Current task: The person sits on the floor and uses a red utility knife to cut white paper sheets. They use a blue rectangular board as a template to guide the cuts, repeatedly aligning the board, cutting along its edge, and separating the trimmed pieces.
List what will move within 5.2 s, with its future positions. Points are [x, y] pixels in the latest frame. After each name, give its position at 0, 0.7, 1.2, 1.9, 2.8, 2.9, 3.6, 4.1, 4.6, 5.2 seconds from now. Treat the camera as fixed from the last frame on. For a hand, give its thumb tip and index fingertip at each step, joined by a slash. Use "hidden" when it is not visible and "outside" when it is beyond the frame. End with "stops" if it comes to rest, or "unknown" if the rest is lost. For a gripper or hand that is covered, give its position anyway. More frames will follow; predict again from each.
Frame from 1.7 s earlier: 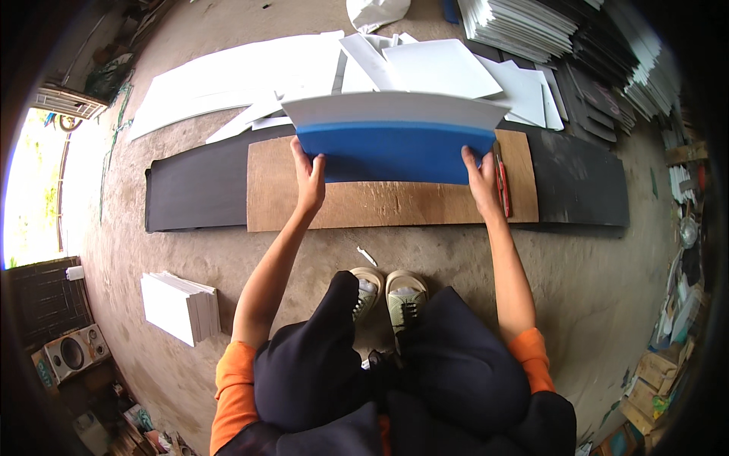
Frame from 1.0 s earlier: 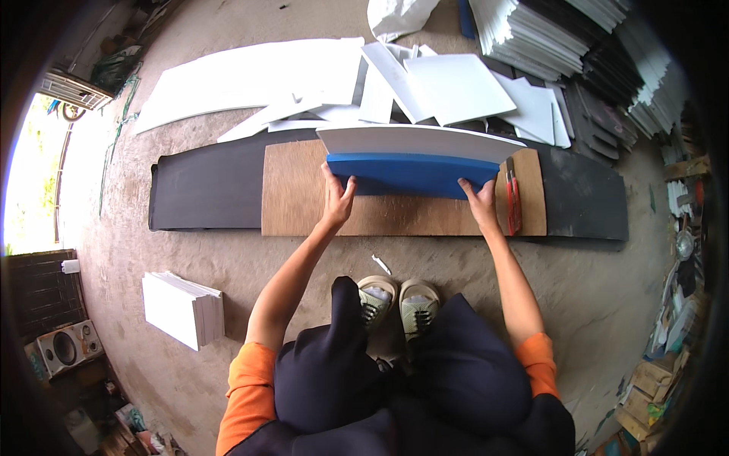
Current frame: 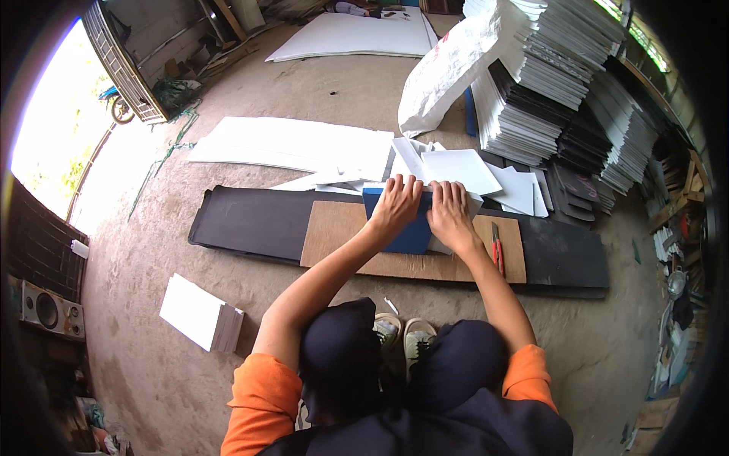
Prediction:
blue rectangular board: [401, 225] [414, 210] [400, 240] stops
left hand: [411, 200]/[414, 182] [394, 213]/[374, 182] [384, 225]/[369, 206] [389, 227]/[372, 211] [388, 228]/[373, 211] [388, 228]/[373, 211] [388, 277]/[374, 241] [382, 291]/[376, 249] [383, 289]/[374, 249] [402, 269]/[374, 238]
right hand: [432, 207]/[436, 181] [448, 190]/[450, 165] [425, 246]/[434, 229] [427, 249]/[433, 232] [428, 248]/[434, 232] [428, 247]/[434, 232] [429, 249]/[434, 232] [425, 245]/[430, 229] stops

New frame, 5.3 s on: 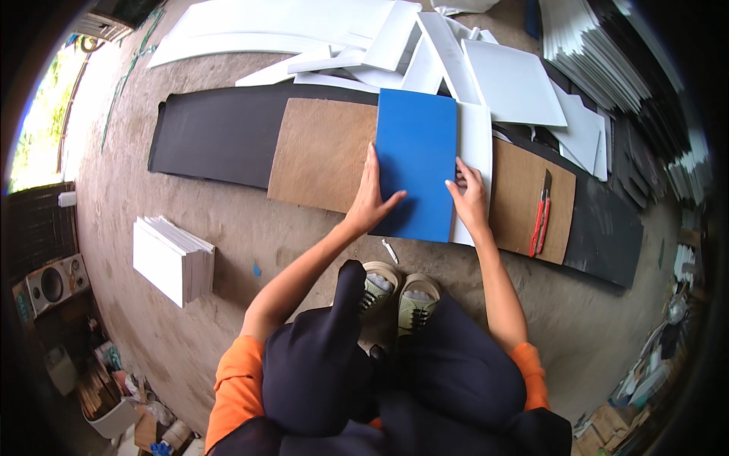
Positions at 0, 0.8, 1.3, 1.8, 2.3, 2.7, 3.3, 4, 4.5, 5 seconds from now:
blue rectangular board: [415, 164] [419, 164] [417, 167] [414, 164] [415, 163] [429, 179] [436, 174] [448, 162] [443, 169] [441, 167]
white rectangular sheet: [474, 148] [451, 127] [467, 133] [478, 150] [481, 155] [499, 170] [522, 187] stops
red utility knife: [541, 214] [541, 214] [541, 214] [541, 214] [541, 214] [541, 214] [539, 196] [535, 199] [530, 212] [515, 171]
left hand: [406, 194]/[370, 147] [405, 153]/[379, 113] [445, 119]/[433, 95] [427, 251]/[434, 193] [405, 171]/[371, 140] [407, 189]/[405, 156] [436, 246]/[462, 201] [449, 239]/[472, 198] [456, 206]/[470, 143] [456, 205]/[470, 136]
right hand: [448, 183]/[458, 158] [455, 190]/[463, 166] [452, 188]/[460, 164] [448, 184]/[457, 160] [442, 177]/[452, 153] [455, 199]/[468, 176] [532, 211]/[553, 207] [534, 205]/[519, 212] [530, 219]/[539, 192] [507, 185]/[513, 171]

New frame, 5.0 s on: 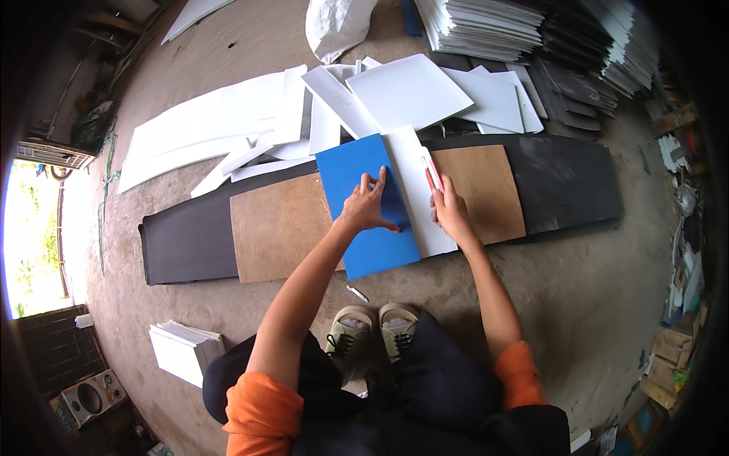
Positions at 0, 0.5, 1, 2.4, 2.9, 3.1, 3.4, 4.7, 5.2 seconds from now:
red utility knife: [433, 177] [390, 148] [405, 187] [418, 232] [426, 261] [434, 257] [405, 150] [414, 219] [417, 239]
left hand: [395, 231]/[382, 166] [397, 233]/[384, 169] [398, 233]/[385, 167] [404, 251]/[391, 194] [405, 250]/[390, 194] [402, 243]/[392, 184] [392, 214]/[377, 154] [394, 219]/[382, 158] [391, 266]/[395, 210]
right hand: [432, 192]/[435, 176] [398, 164]/[401, 140] [414, 204]/[413, 185] [424, 243]/[425, 231] [434, 278]/[435, 255] [442, 267]/[440, 249] [411, 164]/[414, 143] [422, 227]/[419, 210] [425, 250]/[425, 230]

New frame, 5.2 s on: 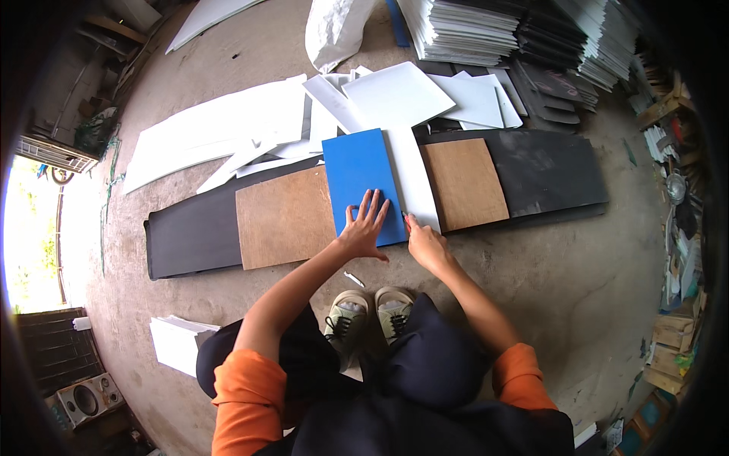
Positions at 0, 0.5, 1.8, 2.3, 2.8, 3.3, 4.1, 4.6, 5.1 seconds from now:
blue rectangular board: [363, 189] [357, 169] [355, 172] [294, 184] [287, 190] stops
white rectangular sheet: [411, 179] [411, 179] [402, 159] [396, 160] [357, 218] [307, 224] [345, 199] [342, 205] [347, 199]
red utility knife: [407, 222] [404, 197] [418, 137] [461, 141] [482, 135] [435, 143] [472, 132] [424, 135] [415, 145]
left hand: [384, 251]/[386, 199] [389, 227]/[383, 178] [394, 196]/[396, 183] [330, 204]/[327, 193] [360, 122]/[321, 95] [355, 178]/[314, 144] [391, 142]/[365, 119] [375, 133]/[359, 117] [370, 131]/[366, 112]
right hand: [414, 233]/[414, 216] [411, 207]/[410, 193] [408, 148]/[420, 146] [445, 148]/[457, 138] [452, 148]/[470, 129] [416, 147]/[419, 141] [478, 162]/[485, 150] [444, 164]/[458, 164] [430, 177]/[444, 172]

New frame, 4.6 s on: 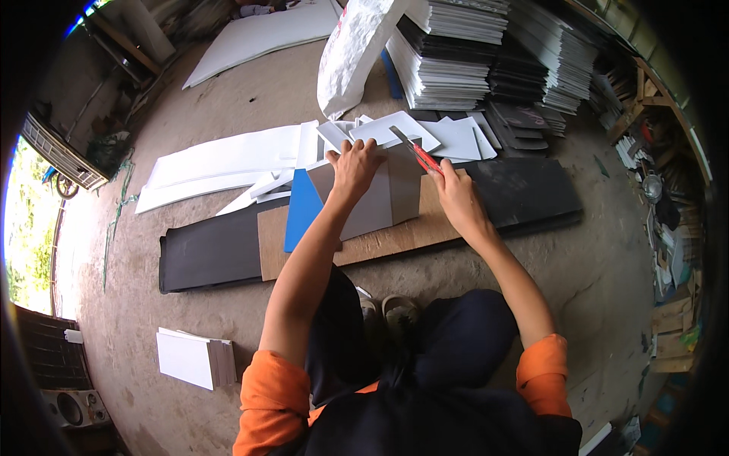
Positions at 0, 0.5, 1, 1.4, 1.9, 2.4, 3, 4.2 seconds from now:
white rectangular sheet: [367, 198] [372, 192] [381, 190] [382, 191] [383, 193] [385, 193] [381, 198] [380, 197]
red utility knife: [419, 154] [413, 162] [416, 162] [418, 164] [416, 167] [414, 167] [413, 174] [412, 173]
left hand: [383, 159]/[371, 148] [380, 157]/[378, 144] [387, 158]/[386, 140] [386, 158]/[389, 141] [391, 158]/[388, 145] [390, 159]/[390, 148] [403, 157]/[397, 148] [407, 158]/[396, 153]
right hand: [433, 171]/[443, 173] [424, 182]/[434, 180] [426, 181]/[435, 179] [427, 182]/[436, 177] [423, 187]/[432, 186] [420, 188]/[429, 187] [424, 195]/[429, 193] [421, 188]/[430, 191]

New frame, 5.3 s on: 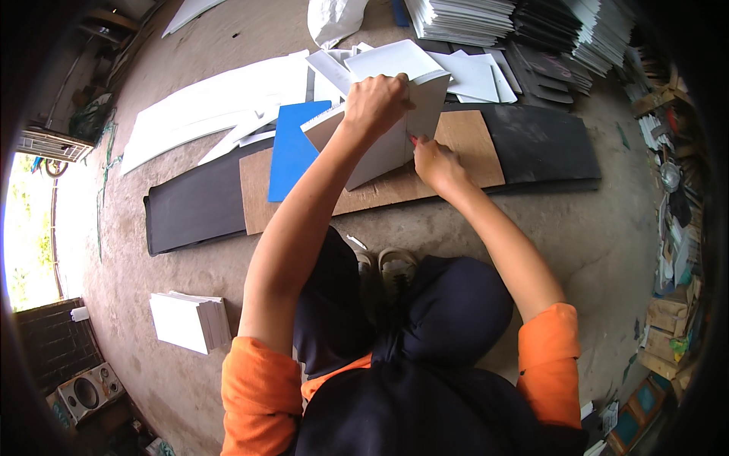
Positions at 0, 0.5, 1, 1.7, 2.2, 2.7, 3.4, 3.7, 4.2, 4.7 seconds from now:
white rectangular sheet: [377, 144] [378, 139] [343, 140] [259, 183] [177, 327] [181, 319] stops
red utility knife: [412, 140] [410, 163] [423, 180] [426, 169] [426, 169] [426, 169] [426, 169] [426, 169] [423, 153] [427, 158]
left hand: [411, 106]/[397, 92] [407, 105]/[392, 91] [363, 85]/[343, 67] [234, 238]/[226, 227] [211, 358]/[195, 358] [208, 340]/[200, 343] [200, 314]/[178, 314] [236, 257]/[218, 238] [302, 241]/[297, 219] [349, 178]/[345, 161]
right hand: [416, 152]/[424, 149] [414, 171]/[418, 171] [427, 193]/[437, 193] [334, 171]/[329, 172] [206, 306]/[201, 296] [202, 295]/[195, 288] [216, 284]/[207, 278] [297, 179]/[286, 161] [426, 167]/[428, 152] [433, 179]/[440, 163]

